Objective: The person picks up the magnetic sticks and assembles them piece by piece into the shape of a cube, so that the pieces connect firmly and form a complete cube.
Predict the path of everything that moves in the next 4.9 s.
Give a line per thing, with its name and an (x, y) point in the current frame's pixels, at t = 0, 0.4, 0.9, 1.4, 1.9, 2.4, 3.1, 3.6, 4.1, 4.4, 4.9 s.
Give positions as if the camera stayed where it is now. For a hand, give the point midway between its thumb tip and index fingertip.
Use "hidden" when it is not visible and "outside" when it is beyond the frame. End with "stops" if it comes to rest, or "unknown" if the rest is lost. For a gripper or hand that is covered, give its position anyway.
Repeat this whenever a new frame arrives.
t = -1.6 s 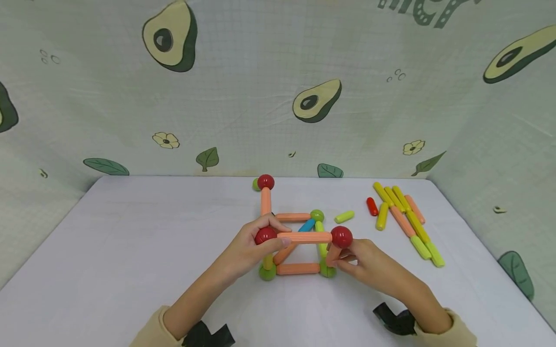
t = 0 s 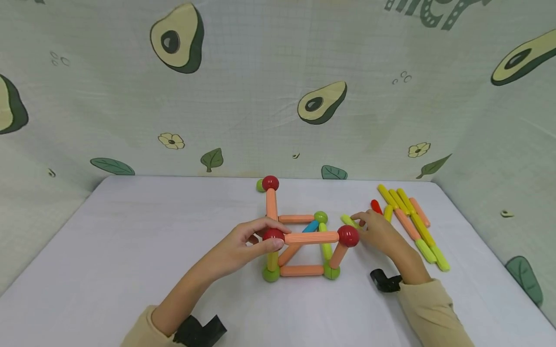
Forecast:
short lime magnetic stick: (348, 221) (346, 225) (358, 210) (315, 252) (292, 259) (290, 255) stops
right hand: (356, 230) (358, 233) (364, 220) (322, 265) (295, 271) (297, 268) (309, 270) (382, 213) (396, 218) (396, 222) (394, 231)

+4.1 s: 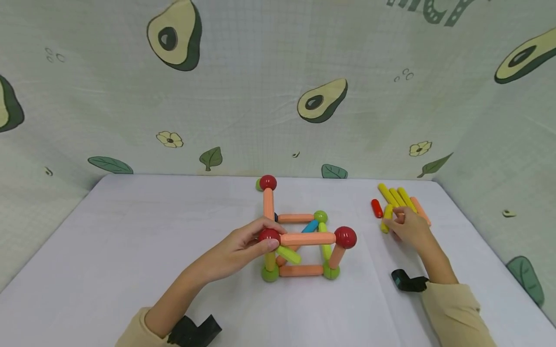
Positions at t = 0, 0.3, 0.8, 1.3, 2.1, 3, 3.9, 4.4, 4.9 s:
long yellow magnetic stick: (387, 218) (387, 218) (385, 220) (381, 212) (330, 273) (326, 279) (314, 268) (307, 264) (307, 261)
right hand: (397, 217) (396, 221) (394, 231) (390, 225) (339, 285) (327, 290) (313, 279) (302, 272) (301, 268)

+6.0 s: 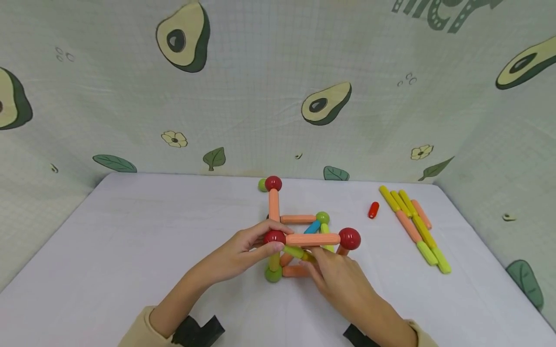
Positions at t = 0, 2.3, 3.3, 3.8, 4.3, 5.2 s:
magnetic stick cube frame: (304, 239) (300, 235) (298, 222) stops
long pink magnetic stick: (342, 252) (333, 264) (275, 254) stops
short lime magnetic stick: (295, 252) (286, 239) (286, 239) hidden hidden hidden
long yellow magnetic stick: (308, 257) (272, 239) (272, 239) (272, 239) hidden hidden
left hand: (290, 242) (272, 254) (268, 215) (267, 215) (267, 215) (287, 240)
right hand: (304, 264) (328, 263) (319, 256) (330, 256) (328, 257) (362, 231)

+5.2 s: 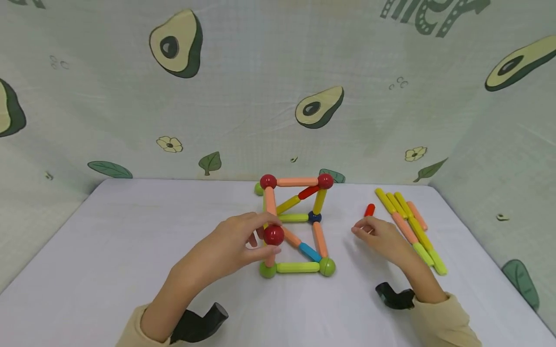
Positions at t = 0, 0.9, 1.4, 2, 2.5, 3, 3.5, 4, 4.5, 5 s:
long pink magnetic stick: (405, 227) hidden hidden (403, 236) (364, 228) (305, 237) stops
left hand: (281, 243) (272, 241) (271, 241) (271, 241) (271, 241) (273, 242) (262, 216) (250, 187) (260, 186) (259, 186)

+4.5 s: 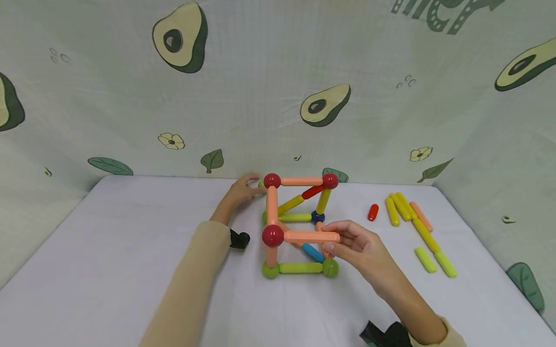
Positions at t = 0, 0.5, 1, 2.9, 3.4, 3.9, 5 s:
green magnetic ball: (262, 185) (261, 181) (238, 226) hidden hidden hidden (340, 231)
left hand: (262, 184) (261, 185) (238, 230) (286, 236) (282, 233) (282, 233) (299, 237)
right hand: (325, 238) (325, 237) (326, 238) (377, 261) unknown

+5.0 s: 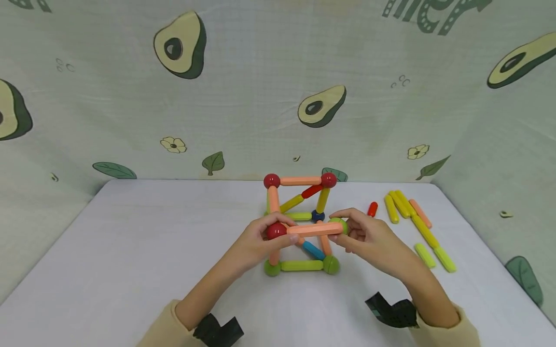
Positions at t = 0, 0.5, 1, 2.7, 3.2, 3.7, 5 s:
green magnetic ball: (338, 227) (352, 228) (342, 224) (345, 231) stops
long yellow magnetic stick: (425, 231) (425, 231) (425, 231) hidden hidden (420, 230) (335, 253)
right hand: (334, 230) (347, 229) (338, 226) unknown

